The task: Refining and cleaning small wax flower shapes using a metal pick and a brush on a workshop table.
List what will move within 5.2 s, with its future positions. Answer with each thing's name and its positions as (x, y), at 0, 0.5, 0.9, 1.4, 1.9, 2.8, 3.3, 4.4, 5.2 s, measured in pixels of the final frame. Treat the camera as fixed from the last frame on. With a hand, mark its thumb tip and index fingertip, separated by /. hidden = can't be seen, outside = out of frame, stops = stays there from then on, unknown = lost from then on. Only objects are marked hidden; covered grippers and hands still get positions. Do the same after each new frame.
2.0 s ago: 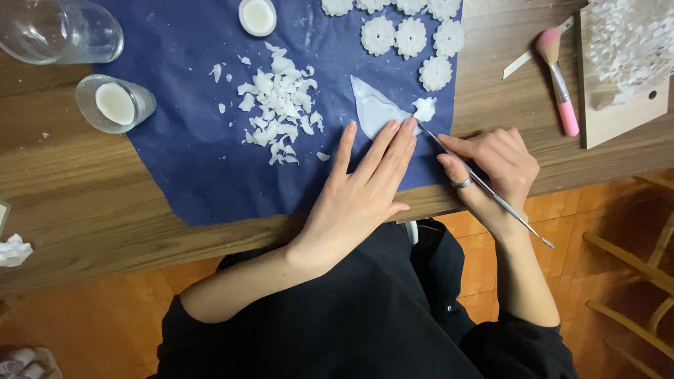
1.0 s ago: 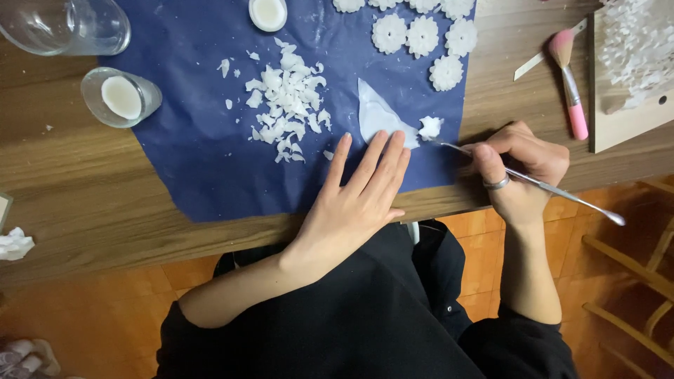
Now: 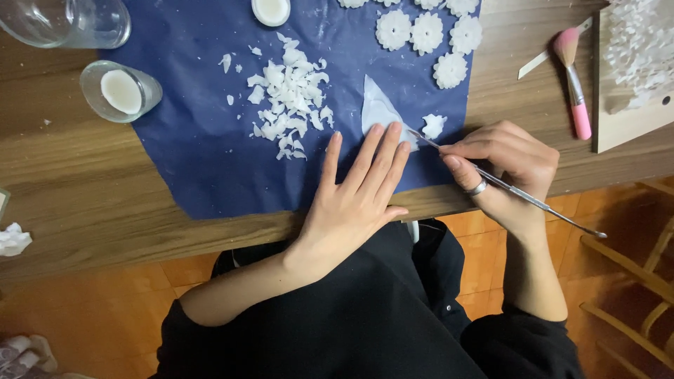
metal sculpting pick: (503, 184) (506, 184) (508, 189) (512, 198) (497, 213) (469, 237) (467, 240) (447, 231) (451, 221)
left hand: (405, 208)/(408, 139) (403, 206)/(410, 139) (402, 205)/(411, 139) (402, 205)/(412, 139) (410, 193)/(410, 127) (407, 191)/(409, 126) (406, 192)/(408, 126) (409, 207)/(415, 142) (406, 207)/(413, 143)
right hand: (445, 154)/(445, 157) (438, 156)/(438, 158) (441, 158)/(441, 160) (447, 160)/(447, 162) (442, 158)/(441, 167) (435, 183)/(433, 190) (435, 190)/(435, 196) (431, 196)/(421, 189) (440, 187)/(428, 181)

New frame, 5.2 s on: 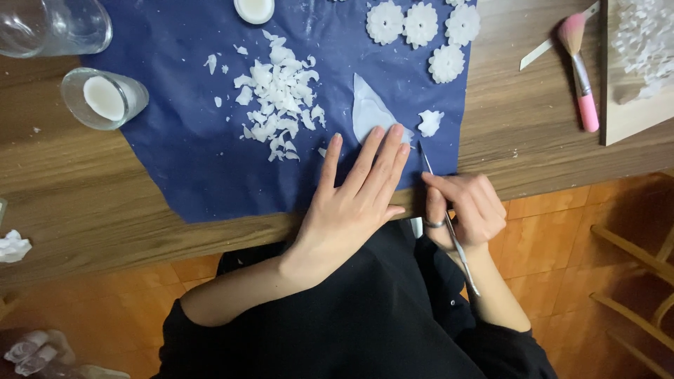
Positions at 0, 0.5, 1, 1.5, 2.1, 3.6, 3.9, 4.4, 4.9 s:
metal sculpting pick: (449, 221) (442, 223) (443, 218) (441, 214) (470, 216) (476, 202) (477, 205) (474, 204) (467, 205)
left hand: (403, 206)/(408, 141) (405, 207)/(407, 139) (402, 206)/(405, 140) (400, 207)/(405, 140) (389, 203)/(397, 147) stops
right hand: (437, 186)/(425, 179) (429, 190)/(418, 184) (430, 189)/(421, 180) (427, 180)/(417, 173) (441, 183)/(438, 178) (437, 174)/(435, 174) (441, 177)/(438, 177) (436, 176)/(435, 173) (429, 174)/(427, 172)

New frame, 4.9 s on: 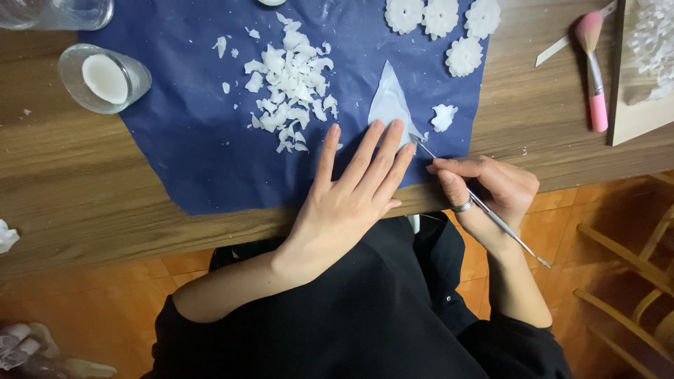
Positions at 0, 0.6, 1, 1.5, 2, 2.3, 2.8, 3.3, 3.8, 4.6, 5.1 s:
metal sculpting pick: (479, 202) (444, 224) (444, 214) (452, 210) (445, 211) (446, 215) (460, 226) (487, 211) (460, 216) (481, 206) (502, 112)
left hand: (396, 199)/(413, 141) (398, 201)/(412, 142) (413, 196)/(407, 141) (398, 191)/(403, 119) (398, 192)/(404, 117) (397, 189)/(403, 116) (397, 191)/(405, 116) (395, 192)/(406, 122) (394, 193)/(405, 122) (392, 192)/(404, 122) (396, 189)/(388, 107)
right hand: (441, 169)/(438, 167) (428, 178)/(420, 175) (427, 170)/(420, 164) (429, 160)/(423, 157) (423, 163)/(420, 162) (426, 166)/(423, 172) (433, 172)/(428, 179) (451, 169)/(442, 176) (433, 170)/(423, 168) (448, 164)/(442, 163) (449, 102)/(436, 96)

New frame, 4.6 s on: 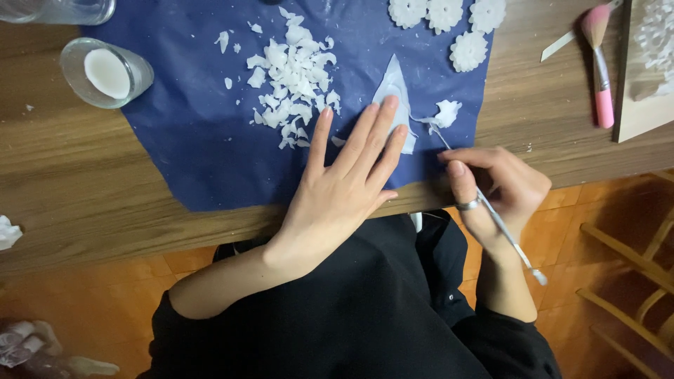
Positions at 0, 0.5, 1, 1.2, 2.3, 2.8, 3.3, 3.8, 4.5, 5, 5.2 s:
metal sculpting pick: (485, 203) (508, 107) (516, 100) (520, 101) (531, 104) (532, 100) (534, 101) (524, 129) (496, 168) (492, 181) (497, 185)
thin white wax sheet: (394, 104) (398, 112) (399, 116) (397, 124) (397, 124) (397, 124) (397, 124) (397, 124) (397, 124) (393, 134) (393, 137)
left hand: (396, 189)/(408, 119) (399, 186)/(391, 104) (402, 183)/(389, 108) (375, 130)/(364, 100) (383, 112)/(391, 65) (381, 116)/(393, 65) (383, 113)/(392, 62) (383, 111)/(393, 59) (385, 80)/(407, 69) (395, 102)/(413, 59) (385, 111)/(414, 62)
right hand: (452, 161)/(446, 160) (454, 97)/(441, 91) (434, 93)/(435, 89) (430, 96)/(431, 93) (425, 96)/(419, 99) (428, 94)/(422, 95) (435, 92)/(434, 95) (441, 101)/(437, 103) (426, 111)/(424, 114) (427, 122)/(423, 120) (430, 128)/(426, 129)

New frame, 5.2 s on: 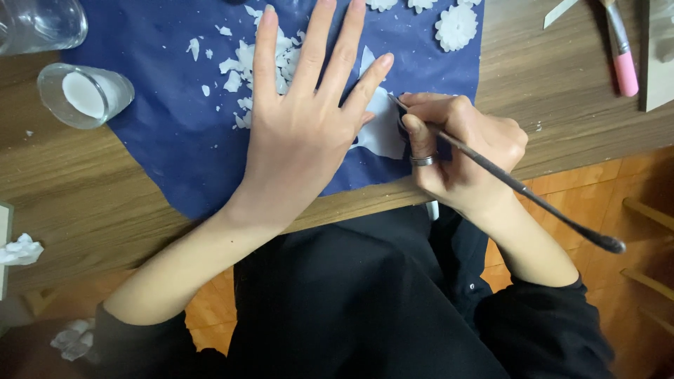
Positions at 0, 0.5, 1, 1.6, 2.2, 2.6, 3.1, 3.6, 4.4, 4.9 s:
metal sculpting pick: (495, 171) (488, 174) (492, 171) (488, 162) (475, 160) (484, 155) (488, 165) (491, 170) (501, 174) (501, 182)
left hand: (372, 100)/(394, 43) (369, 99)/(373, 91) (377, 123)/(378, 96) (372, 123)/(377, 98) (371, 123)/(367, 102) (368, 122)/(369, 103) (374, 106)/(365, 111) (384, 80)/(389, 63) (378, 85)/(393, 67) (381, 89)/(393, 67)
right hand: (415, 114)/(415, 115) (415, 118)/(415, 116) (412, 113)/(408, 104) (412, 100)/(403, 102) (424, 96)/(397, 105) (410, 105)/(401, 102) (408, 113)/(407, 102) (410, 115)/(408, 108) (422, 122)/(418, 124) (425, 127)/(422, 127)

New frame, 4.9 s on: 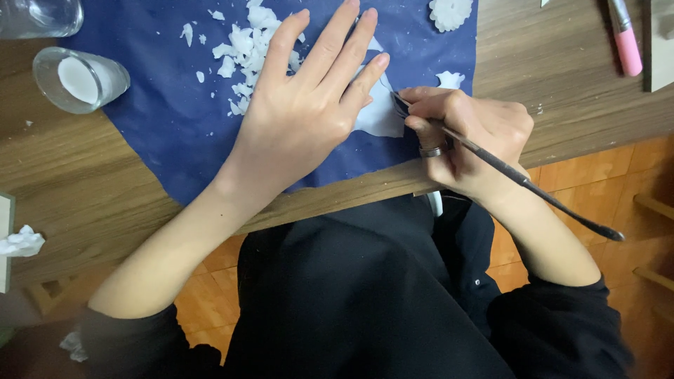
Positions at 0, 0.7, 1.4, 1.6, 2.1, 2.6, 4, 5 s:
metal sculpting pick: (498, 164) (507, 173) (499, 181) (469, 160) (487, 149) (466, 165) (451, 193) (459, 200)
thin white wax sheet: (379, 113) (368, 114) (368, 114) (368, 114) (368, 114) (367, 110) (364, 102) (368, 102)
left hand: (374, 74)/(385, 51) (365, 100)/(360, 78) (361, 128)/(359, 82) (359, 131)/(353, 78) (359, 130)/(345, 52) (372, 158)/(360, 111) (397, 167)/(384, 110) (397, 169)/(385, 114)
right hand: (418, 110)/(417, 112) (421, 120)/(408, 106) (413, 136)/(406, 132) (402, 128)/(394, 125) (410, 113)/(403, 110) (397, 120)/(399, 116) (397, 144)/(404, 137) (405, 146)/(406, 137)

